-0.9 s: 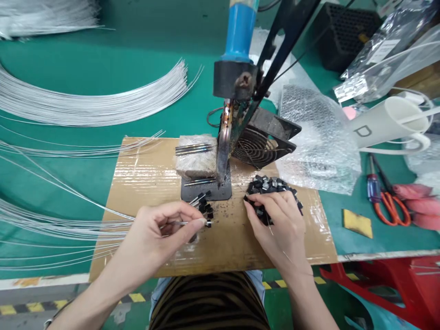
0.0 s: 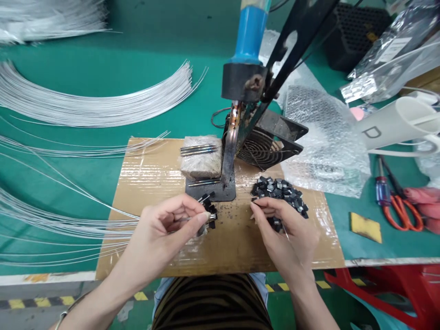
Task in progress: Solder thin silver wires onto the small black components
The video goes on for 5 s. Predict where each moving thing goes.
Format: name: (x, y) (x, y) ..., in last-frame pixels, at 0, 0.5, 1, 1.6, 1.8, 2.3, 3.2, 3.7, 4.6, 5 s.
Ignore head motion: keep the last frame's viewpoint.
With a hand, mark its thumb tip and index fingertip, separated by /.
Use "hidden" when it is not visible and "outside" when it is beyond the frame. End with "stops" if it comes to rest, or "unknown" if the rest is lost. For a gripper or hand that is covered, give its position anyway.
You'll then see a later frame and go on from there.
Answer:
pair of thin silver wires: (117, 211) (118, 209) (122, 212) (125, 209) (126, 208) (130, 202) (130, 192) (130, 191) stops
small black component: (251, 203) (245, 208) (221, 213) (222, 212) (227, 213) (226, 204) (226, 189) stops
thin solder wire: (288, 237) (283, 236) (265, 236) (265, 235) (263, 238) (249, 217) (258, 224) stops
left hand: (208, 216)/(207, 220) (208, 215)/(205, 218) (212, 216)/(211, 223) (216, 217)/(214, 223) (218, 214)/(216, 221) (217, 204)/(216, 211) (218, 192)/(218, 195) stops
right hand: (257, 206)/(256, 204) (247, 212)/(242, 208) (226, 212)/(222, 210) (226, 213)/(221, 210) (239, 211)/(226, 201) (256, 211)/(254, 229) (236, 205)/(244, 216) stops

